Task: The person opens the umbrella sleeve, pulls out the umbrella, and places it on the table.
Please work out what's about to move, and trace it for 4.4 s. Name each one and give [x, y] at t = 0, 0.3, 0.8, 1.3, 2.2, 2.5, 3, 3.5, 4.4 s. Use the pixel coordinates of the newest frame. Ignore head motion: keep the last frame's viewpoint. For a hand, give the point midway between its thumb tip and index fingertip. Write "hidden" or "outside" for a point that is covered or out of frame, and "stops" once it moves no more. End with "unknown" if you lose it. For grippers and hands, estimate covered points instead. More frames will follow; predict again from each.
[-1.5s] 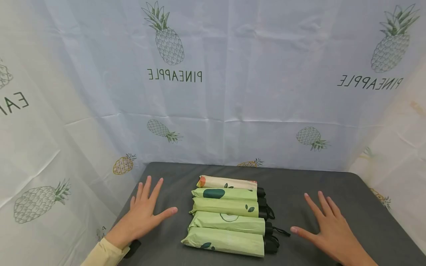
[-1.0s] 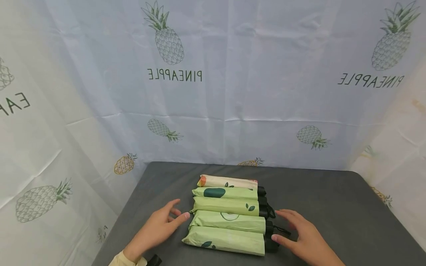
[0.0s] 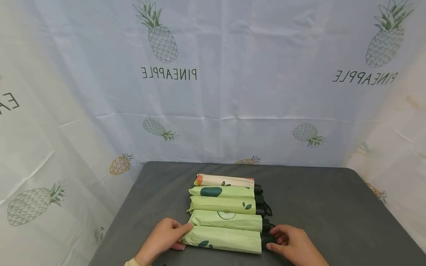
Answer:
light green avocado-print umbrella sleeve: [223, 239] [223, 240] [225, 242] [225, 229] [225, 196] [226, 192] stops
black and green folding umbrella: [267, 242] [267, 242] [268, 244] [270, 231] [268, 196] [269, 191] [269, 191] [267, 191] [271, 191]
left hand: [187, 235] [190, 237] [188, 241] [190, 232] [193, 194] [196, 190] stops
right hand: [269, 243] [267, 246] [269, 249] [269, 235] [265, 195] [265, 189] [267, 187] [267, 187] [276, 186]

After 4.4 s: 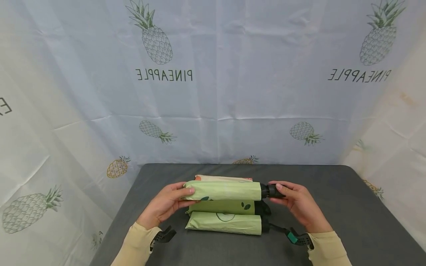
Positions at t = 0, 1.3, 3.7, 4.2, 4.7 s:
light green avocado-print umbrella sleeve: [223, 191] [219, 189] [213, 186] [204, 184] [207, 190]
black and green folding umbrella: [270, 191] [272, 190] [277, 188] [283, 190] [301, 186]
left hand: [194, 189] [189, 187] [183, 185] [176, 183] [178, 189]
right hand: [273, 186] [290, 183] [315, 184] [322, 186] [341, 186]

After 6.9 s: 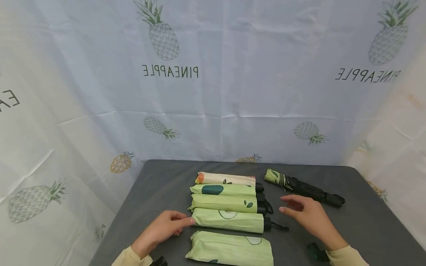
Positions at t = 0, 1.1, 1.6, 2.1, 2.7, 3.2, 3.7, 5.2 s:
light green avocado-print umbrella sleeve: [227, 220] [227, 222] [224, 206] [226, 191] stops
black and green folding umbrella with wrist strap: [268, 224] [267, 225] [266, 210] [269, 196] [269, 195] [269, 196] [271, 196] [274, 194]
left hand: [189, 223] [196, 222] [191, 205] [198, 189] stops
right hand: [282, 207] [265, 227] [264, 211] [266, 195] [265, 193] [264, 193] [267, 192] [273, 188]

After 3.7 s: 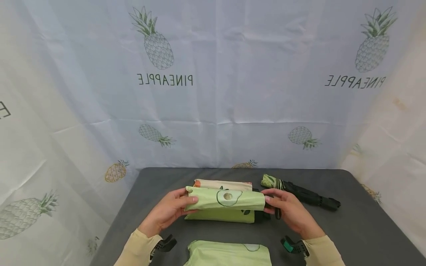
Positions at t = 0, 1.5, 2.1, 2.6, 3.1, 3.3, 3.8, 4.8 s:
light green avocado-print umbrella sleeve: [225, 199] [225, 197] [226, 197] [225, 198] [225, 198] [225, 198] [225, 198] [215, 195]
left hand: [197, 196] [196, 196] [195, 195] [193, 193] [192, 193] [191, 193] [190, 193] [180, 189]
right hand: [263, 197] [269, 193] [270, 192] [270, 192] [270, 193] [270, 193] [271, 193] [280, 190]

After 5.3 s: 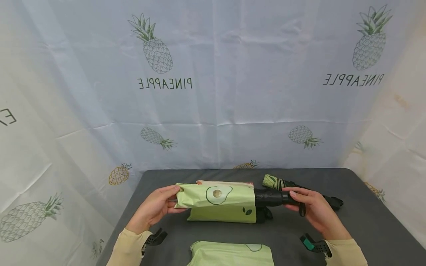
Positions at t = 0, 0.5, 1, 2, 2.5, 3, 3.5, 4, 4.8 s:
light green avocado-print umbrella sleeve: [216, 195] [217, 197] [218, 204] [229, 240] stops
black and green folding umbrella with wrist strap: [272, 197] [286, 204] [312, 207] [316, 208] stops
yellow-green leaf-print umbrella sleeve: [223, 214] [223, 214] [223, 214] [223, 214] [223, 214] [223, 214] [224, 211] [226, 196] [226, 195]
black and yellow folding umbrella: [261, 216] [261, 216] [261, 216] [261, 216] [261, 216] [261, 216] [261, 215] [267, 198] [268, 196]
left hand: [181, 188] [183, 190] [185, 195] [196, 235] [189, 217] [194, 217] [193, 220] [194, 197] [198, 197]
right hand: [288, 191] [317, 200] [353, 211] [353, 215] [326, 192] [262, 216] [261, 217] [266, 200] [266, 195]

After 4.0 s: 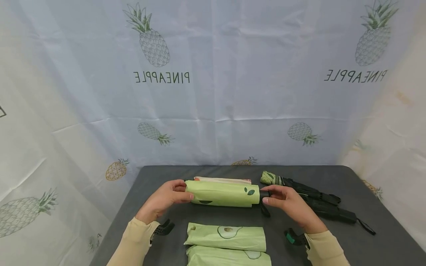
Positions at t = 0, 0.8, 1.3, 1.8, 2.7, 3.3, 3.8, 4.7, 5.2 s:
yellow-green leaf-print umbrella sleeve: [223, 194] [223, 193] [224, 192] [225, 192] [221, 187] [218, 186] [216, 186] [217, 186] [218, 191]
black and yellow folding umbrella: [264, 196] [265, 194] [266, 192] [270, 193] [275, 190] [276, 188] [277, 187] [282, 187] [293, 193]
right hand: [263, 197] [263, 192] [268, 190] [270, 188] [284, 183] [293, 182] [298, 182] [308, 183] [326, 189]

